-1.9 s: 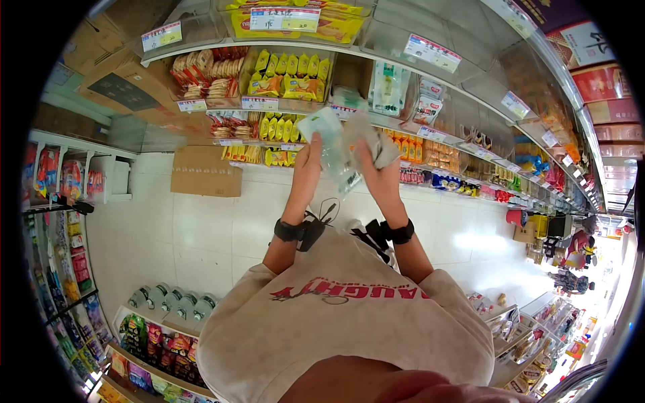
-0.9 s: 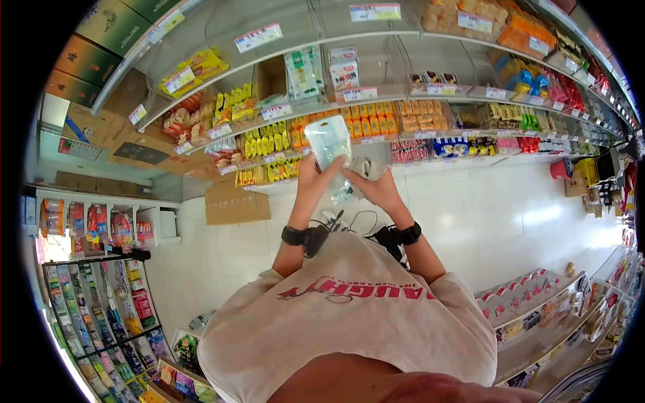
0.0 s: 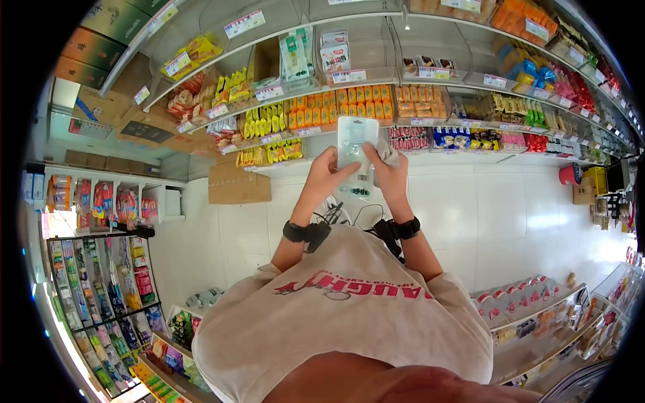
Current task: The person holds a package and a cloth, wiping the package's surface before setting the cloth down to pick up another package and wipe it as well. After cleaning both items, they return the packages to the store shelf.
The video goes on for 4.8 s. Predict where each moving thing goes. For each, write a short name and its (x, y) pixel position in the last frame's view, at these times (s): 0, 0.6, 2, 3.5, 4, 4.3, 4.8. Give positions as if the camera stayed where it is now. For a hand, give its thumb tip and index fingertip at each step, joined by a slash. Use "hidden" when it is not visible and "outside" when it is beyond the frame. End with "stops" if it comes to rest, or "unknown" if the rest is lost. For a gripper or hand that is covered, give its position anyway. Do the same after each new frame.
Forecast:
grey cloth: (387, 154) (306, 133) (288, 64) (264, 81) (266, 79) (268, 76) (258, 64)
clear green-and-white snack packet: (357, 156) (307, 112) (275, 68) (294, 58) stops
left hand: (358, 165)/(351, 159) (292, 110)/(311, 116) (260, 72)/(265, 69) (251, 81)/(247, 74) (251, 84)/(249, 79) (252, 83)/(250, 80) (241, 71)/(240, 68)
right hand: (366, 146)/(369, 154) (301, 138)/(305, 110) (283, 70)/(285, 54) (274, 87)/(266, 75) (274, 85)/(266, 74) (273, 81)/(269, 70) (254, 70)/(257, 61)

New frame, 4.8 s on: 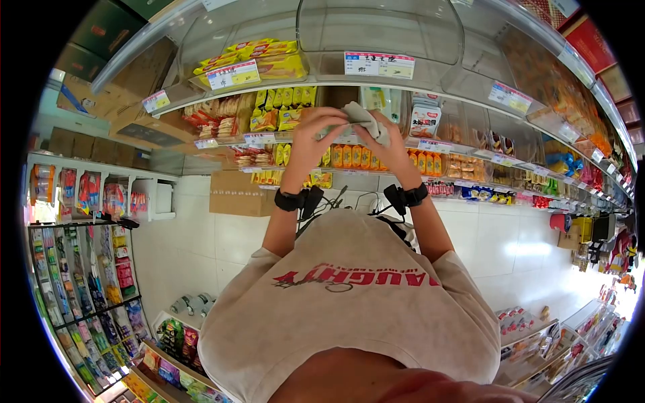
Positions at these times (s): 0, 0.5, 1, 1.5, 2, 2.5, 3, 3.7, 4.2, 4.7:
grey cloth: (364, 120) (348, 125) (342, 158) (368, 176) (441, 184) (474, 242) (459, 260) (405, 238) (376, 194) (404, 183)
clear green-and-white snack packet: (341, 123) (324, 119) (322, 157) (348, 139) (409, 177) (450, 205) (449, 209) (375, 183) (350, 157) (383, 166)
left hand: (343, 127)/(343, 121) (312, 139)/(307, 149) (300, 164)/(303, 177) (322, 168)/(314, 150) (415, 193)/(412, 196) (460, 217)/(459, 209) (457, 228)/(453, 217) (354, 178)/(386, 167) (347, 185)/(348, 178) (360, 190)/(363, 181)
right hand: (358, 128)/(361, 113) (342, 131)/(347, 116) (324, 154)/(329, 149) (346, 174)/(351, 158) (430, 180)/(436, 164) (468, 240)/(463, 231) (453, 263)/(451, 257) (398, 236)/(397, 223) (359, 188)/(358, 187) (406, 162)/(406, 158)

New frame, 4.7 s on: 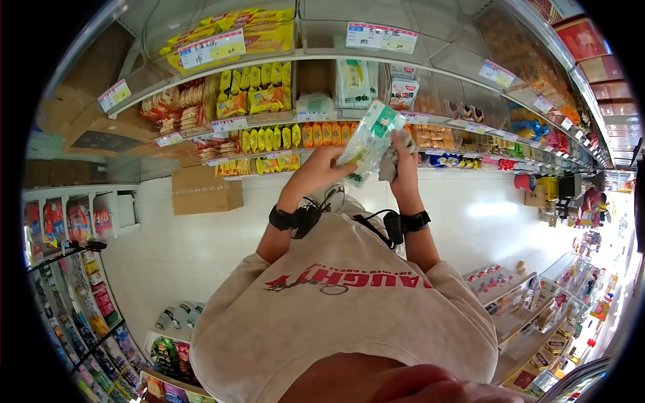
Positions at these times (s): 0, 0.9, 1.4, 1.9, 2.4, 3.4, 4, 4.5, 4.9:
grey cloth: (395, 156) (358, 110) (345, 102) (348, 89) (364, 119) (360, 149) (402, 159) (438, 193) (442, 198)
clear green-and-white snack packet: (370, 141) (365, 81) stops
clear green-and-white snack packet: (314, 104) (321, 102) (324, 102) (334, 103) (347, 109) (326, 120) (372, 141) (417, 168) (442, 158)
left hand: (355, 167)/(355, 158) (357, 97)/(353, 81) (315, 113)/(315, 103) (315, 98)/(314, 90) (330, 103)/(333, 92) (321, 147)/(304, 132) (378, 139)/(388, 137) (421, 146)/(410, 145) (449, 167)/(439, 162)
right hand: (396, 135)/(394, 131) (355, 113)/(357, 97) (351, 112)/(347, 90) (351, 100)/(350, 82) (343, 123)/(340, 104) (346, 143)/(349, 133) (398, 161)/(406, 135) (428, 192)/(421, 179) (441, 196)/(443, 184)

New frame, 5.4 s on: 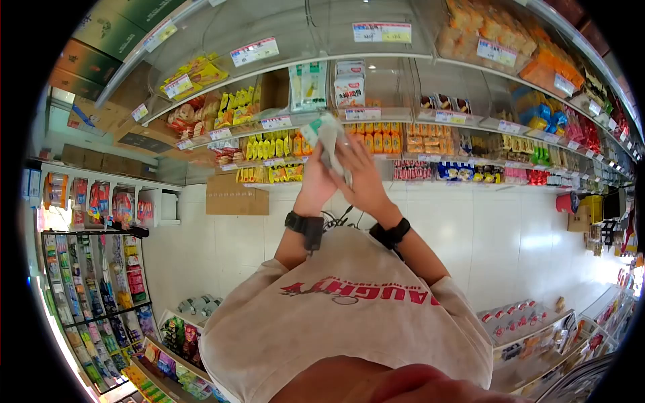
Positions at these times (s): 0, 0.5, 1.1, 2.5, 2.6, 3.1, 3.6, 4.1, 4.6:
grey cloth: (337, 149) (315, 165) (282, 137) (300, 102) (299, 96) (297, 99) (293, 96) (293, 93) (266, 99)
clear green-and-white snack packet: (324, 139) (297, 131) (272, 145) (307, 90) stops
clear green-and-white snack packet: hidden hidden hidden hidden hidden (272, 111) (261, 107) (254, 102) (243, 107)
left hand: (320, 137)/(338, 127) (289, 133)/(298, 135) (260, 164)/(266, 155) (294, 86)/(296, 86) (298, 86)/(298, 86) (267, 120)/(268, 107) (256, 110)/(255, 107) (248, 105)/(246, 100) (235, 97)/(229, 88)
right hand: (336, 172)/(336, 147) (310, 157)/(311, 154) (267, 145)/(273, 138) (302, 119)/(297, 99) (301, 121)/(295, 103) (299, 118)/(301, 100) (297, 109)/(301, 98) (291, 89)/(293, 86) (257, 99)/(257, 95)

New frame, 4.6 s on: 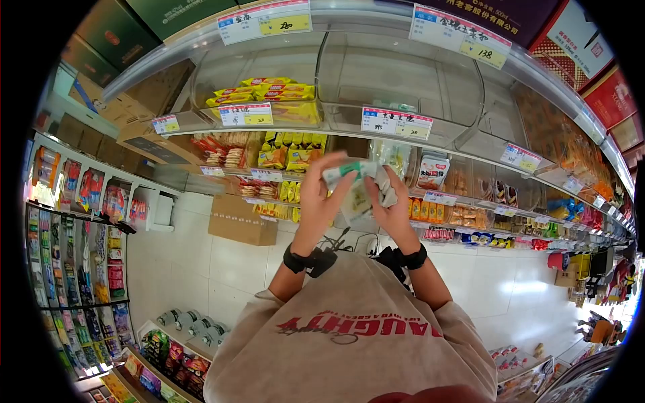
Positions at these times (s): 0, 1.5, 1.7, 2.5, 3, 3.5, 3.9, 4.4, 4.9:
grey cloth: (383, 184) (345, 211) (332, 238) (396, 227) (450, 232) (460, 240) (435, 219) (427, 214) (380, 236)
clear green-and-white snack packet: (355, 188) (330, 187) (305, 200) (366, 204) (425, 221) (434, 232) (418, 197) (373, 222) (350, 197)
left hand: (352, 175)/(344, 159) (323, 206)/(319, 191) (299, 198)/(317, 200) (381, 215)/(380, 210) (430, 234)/(428, 222) (440, 247)/(437, 234) (426, 221)/(409, 204) (372, 205)/(377, 207) (332, 208)/(343, 204)
right hand: (371, 181)/(371, 173) (337, 219)/(338, 195) (329, 229)/(328, 203) (384, 229)/(386, 221) (441, 227)/(438, 222) (469, 212)/(459, 204) (427, 222)/(429, 216) (413, 216)/(419, 203) (360, 231)/(365, 228)

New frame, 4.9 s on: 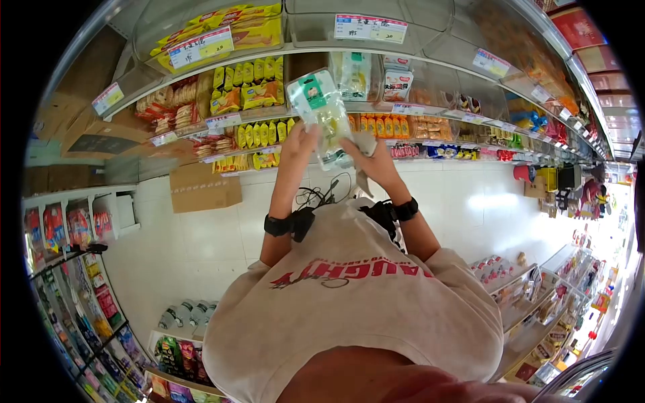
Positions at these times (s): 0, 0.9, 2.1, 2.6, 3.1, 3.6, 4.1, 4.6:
grey cloth: (364, 149) (364, 97) (385, 91) (322, 118) (328, 155) (366, 140) (412, 170) (436, 166)
clear green-and-white snack packet: (322, 117) (359, 73) stops
clear green-and-white snack packet: hidden hidden (345, 94) (308, 134) (290, 156) (346, 130) (402, 150) (428, 146)
left hand: (308, 128)/(316, 125) (356, 74)/(352, 85) (340, 96)/(341, 91) (300, 127)/(299, 119) (283, 143)/(258, 123) (335, 146)/(340, 130) (402, 162)/(398, 154) (430, 170)/(420, 154)
right hand: (342, 147)/(345, 145) (360, 117)/(365, 93) (377, 89)/(375, 83) (316, 132)/(320, 117) (315, 160)/(318, 151) (365, 150)/(376, 127) (423, 155)/(412, 150) (430, 170)/(432, 157)

